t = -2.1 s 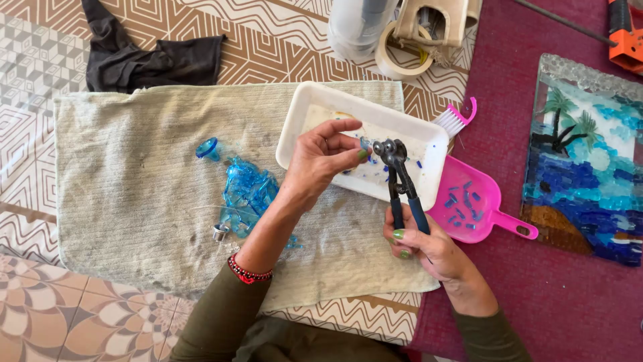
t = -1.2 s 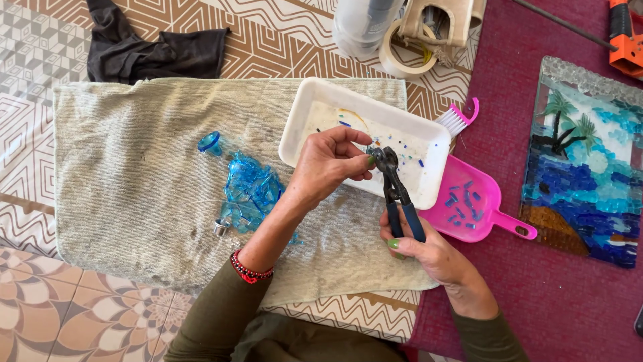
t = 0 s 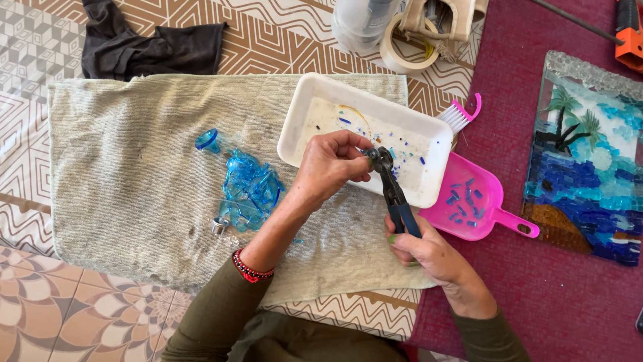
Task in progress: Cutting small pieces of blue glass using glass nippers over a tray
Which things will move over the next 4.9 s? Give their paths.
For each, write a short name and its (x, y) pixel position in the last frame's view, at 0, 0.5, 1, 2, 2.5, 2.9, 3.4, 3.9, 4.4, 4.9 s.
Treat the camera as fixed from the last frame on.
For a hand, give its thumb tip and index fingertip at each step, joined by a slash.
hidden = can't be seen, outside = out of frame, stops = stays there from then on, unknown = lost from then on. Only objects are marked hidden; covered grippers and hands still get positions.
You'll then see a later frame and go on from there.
left hand: (369, 164)/(373, 150) (366, 161)/(377, 137) (362, 154)/(372, 143) (364, 163)/(371, 156) (366, 164)/(372, 158) (374, 154)/(374, 147) stops

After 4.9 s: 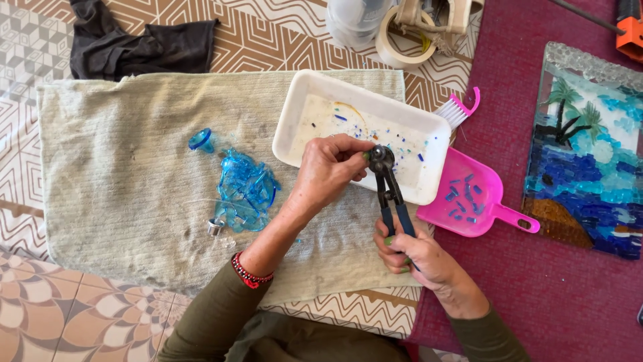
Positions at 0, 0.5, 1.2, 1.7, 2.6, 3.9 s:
right hand: (384, 244)/(380, 233) (393, 248)/(377, 230) (389, 247)/(381, 231) (397, 250)/(375, 231) (392, 245)/(384, 231) (399, 252)/(379, 230)

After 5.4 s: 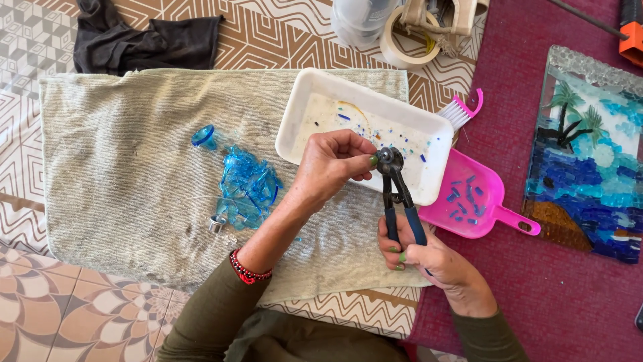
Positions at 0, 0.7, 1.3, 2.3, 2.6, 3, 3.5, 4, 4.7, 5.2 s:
glass nippers with blue handles: (397, 191) (397, 192) (397, 192) (400, 190) (402, 191) (401, 192) (400, 192) (398, 193) (423, 182) (444, 179)
left hand: (374, 161)/(375, 153) (374, 162)/(375, 153) (372, 163)/(373, 155) (372, 161)/(374, 153) (371, 158)/(376, 150) (372, 160)/(377, 153) (373, 159)/(376, 152) (369, 161)/(376, 153) (378, 163)/(383, 141) (378, 150)/(381, 138)
right hand: (401, 263)/(379, 231) (402, 266)/(379, 233) (400, 262)/(383, 233) (408, 261)/(382, 231) (408, 259)/(381, 230) (406, 261)/(382, 231) (406, 260)/(385, 233) (404, 260)/(384, 234) (416, 243)/(401, 221) (430, 246)/(414, 214)

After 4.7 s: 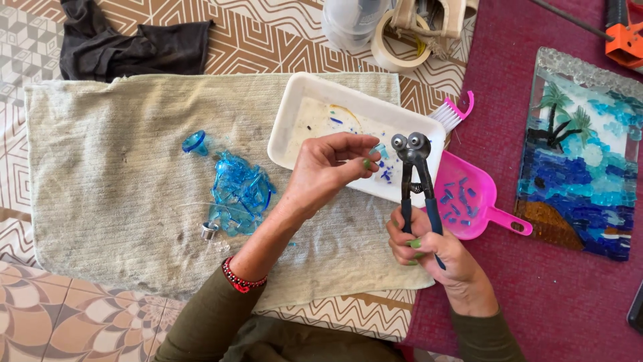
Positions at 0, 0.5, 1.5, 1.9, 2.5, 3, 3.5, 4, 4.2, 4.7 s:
glass nippers with blue handles: (416, 184) (437, 181) (493, 173) (448, 176) (412, 183) (405, 186) (401, 188) stops
small blue glass piece: (379, 152) (381, 151) (391, 149) (394, 149) (384, 141) (384, 144) (384, 150) (378, 152) stops
left hand: (371, 165)/(376, 144) (371, 153)/(374, 141) (374, 146)/(380, 144) (390, 149)/(389, 146) (378, 139)/(383, 133) (382, 149)/(382, 141) (382, 154)/(380, 149) (374, 156)/(375, 152) (371, 156)/(373, 152) (373, 153)/(377, 146)
right hand: (411, 245)/(395, 223) (424, 248)/(408, 216) (456, 239)/(453, 204) (426, 240)/(420, 211) (406, 249)/(391, 220) (400, 251)/(383, 222) (401, 254)/(382, 227) (394, 251)/(380, 231) (392, 249)/(383, 233) (401, 251)/(378, 230)

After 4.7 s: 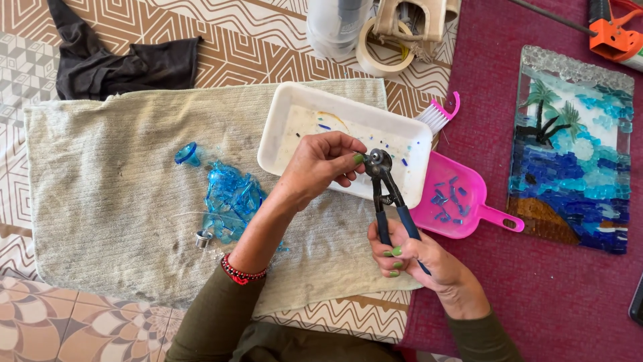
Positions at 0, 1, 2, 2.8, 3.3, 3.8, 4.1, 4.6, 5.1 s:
glass nippers with blue handles: (387, 194) (385, 197) (399, 188) (388, 194) stops
left hand: (361, 159)/(365, 151) (362, 160)/(363, 153) (352, 152)/(363, 144) (367, 157)/(367, 154) (367, 158)/(366, 155) (368, 167)/(369, 147) (373, 175)/(371, 148) stops
right hand: (393, 254)/(370, 234) (390, 259)/(370, 237) (394, 245)/(381, 224) (388, 256)/(373, 231) (387, 260)/(373, 233) (391, 260)/(375, 237) stops

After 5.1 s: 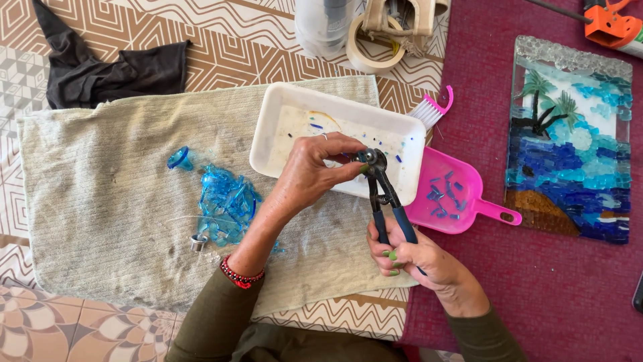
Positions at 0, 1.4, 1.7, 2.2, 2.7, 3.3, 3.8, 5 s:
glass nippers with blue handles: (384, 194) (366, 204) (366, 207) (365, 202) (416, 178) (389, 131) (453, 117) (427, 125)
small blue glass piece: (362, 157) hidden hidden hidden (348, 164) hidden hidden hidden
left hand: (366, 168)/(367, 149) (339, 138)/(371, 160) (339, 139)/(372, 161) (336, 140)/(368, 155) (294, 133)/(384, 126) (307, 145)/(397, 129) (374, 152)/(388, 148) (366, 152)/(375, 108)
right hand: (392, 260)/(370, 236) (355, 256)/(357, 250) (350, 248)/(347, 249) (356, 245)/(365, 256) (386, 231)/(393, 221) (359, 175)/(384, 160) (395, 156)/(418, 147) (379, 166)/(396, 158)

